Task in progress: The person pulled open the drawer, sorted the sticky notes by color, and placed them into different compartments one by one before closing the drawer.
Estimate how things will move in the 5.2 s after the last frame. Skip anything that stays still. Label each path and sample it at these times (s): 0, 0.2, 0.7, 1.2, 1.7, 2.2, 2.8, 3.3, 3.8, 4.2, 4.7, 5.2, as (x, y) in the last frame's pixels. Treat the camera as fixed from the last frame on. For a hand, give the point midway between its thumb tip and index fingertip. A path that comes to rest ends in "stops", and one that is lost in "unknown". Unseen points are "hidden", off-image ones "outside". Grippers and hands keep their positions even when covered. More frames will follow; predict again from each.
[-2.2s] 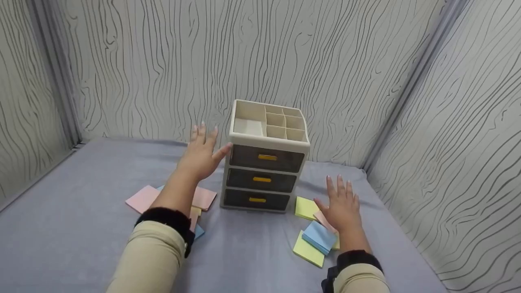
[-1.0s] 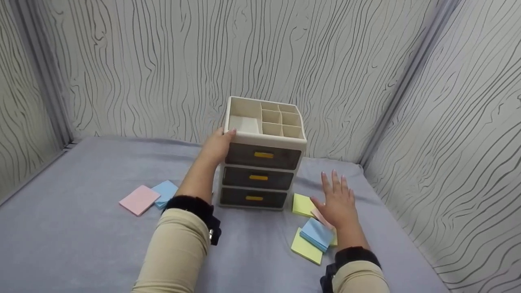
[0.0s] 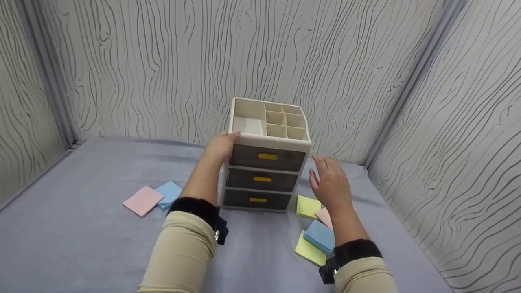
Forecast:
translucent gray drawer with yellow handle: (267, 158) (267, 158) (262, 157) (260, 157) (261, 159) (263, 163) (266, 169) (269, 174) (269, 178) stops
right hand: (318, 170) (304, 166) (280, 167) (281, 162) (282, 164) (282, 171) (284, 183) (287, 191) (284, 198) (285, 200) (296, 199) (338, 187)

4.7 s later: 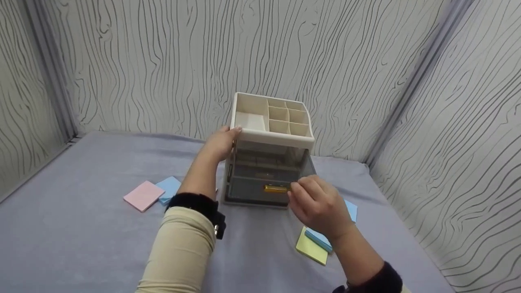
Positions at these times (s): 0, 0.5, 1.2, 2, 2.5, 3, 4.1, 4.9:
thick blue sticky note pad: (318, 239) (318, 239) (318, 239) (316, 233) (319, 233) (324, 231) (330, 153) (291, 169)
right hand: (298, 196) (340, 185) (326, 229) (319, 234) (317, 230) (327, 224) (340, 149) (296, 166)

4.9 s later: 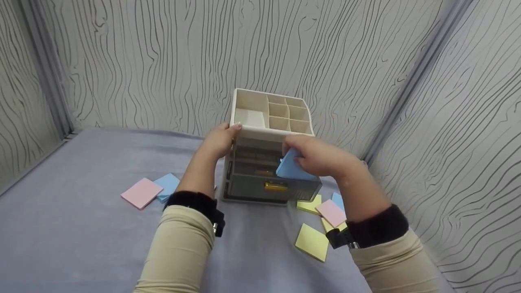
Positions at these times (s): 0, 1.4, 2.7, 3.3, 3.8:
thick blue sticky note pad: (293, 166) (284, 170) (282, 176) (288, 179) (288, 179)
right hand: (296, 163) (286, 177) (290, 183) (306, 165) unknown

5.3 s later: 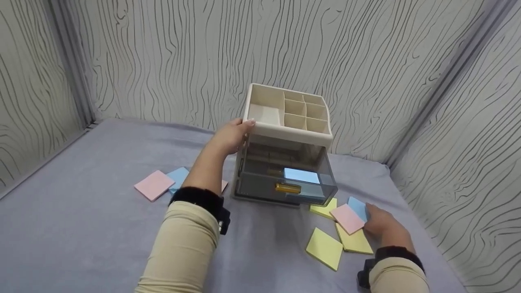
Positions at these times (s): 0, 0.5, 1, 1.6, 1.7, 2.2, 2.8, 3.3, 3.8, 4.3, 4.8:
blue sticky note pad: hidden hidden (361, 213) (360, 215) (360, 214) (367, 199) (370, 158) (351, 129) (309, 151) (305, 168) (303, 171)

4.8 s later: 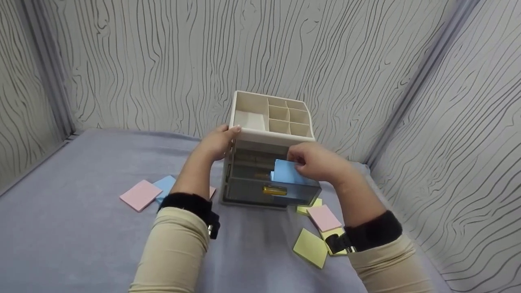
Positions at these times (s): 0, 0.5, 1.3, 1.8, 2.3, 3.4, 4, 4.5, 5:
blue sticky note pad: (164, 188) (164, 188) (164, 188) (164, 188) (164, 188) (164, 188) (164, 188) (164, 188) (177, 183)
left hand: (244, 133) (245, 133) (244, 134) (244, 134) (244, 133) (244, 134) (216, 143) (185, 181) (178, 195)
right hand: (301, 172) (298, 175) (300, 184) (302, 154) (321, 141) (316, 146) stops

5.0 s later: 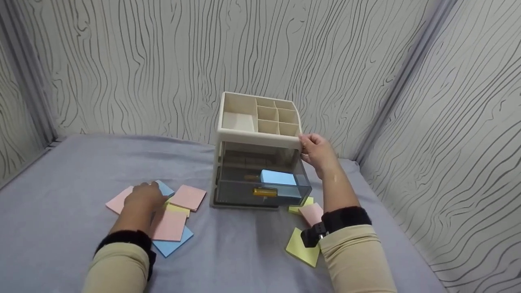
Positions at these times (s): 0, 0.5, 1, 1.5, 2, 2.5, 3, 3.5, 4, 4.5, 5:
blue sticky note pad: (163, 190) (162, 191) (161, 191) (162, 190) (160, 190) (159, 184) (168, 164) (180, 144) (213, 134) (243, 148) (242, 163)
left hand: (168, 200) (165, 201) (168, 194) (168, 192) (168, 185) (168, 178) (179, 157) (193, 138) (223, 126) (256, 141) (259, 164)

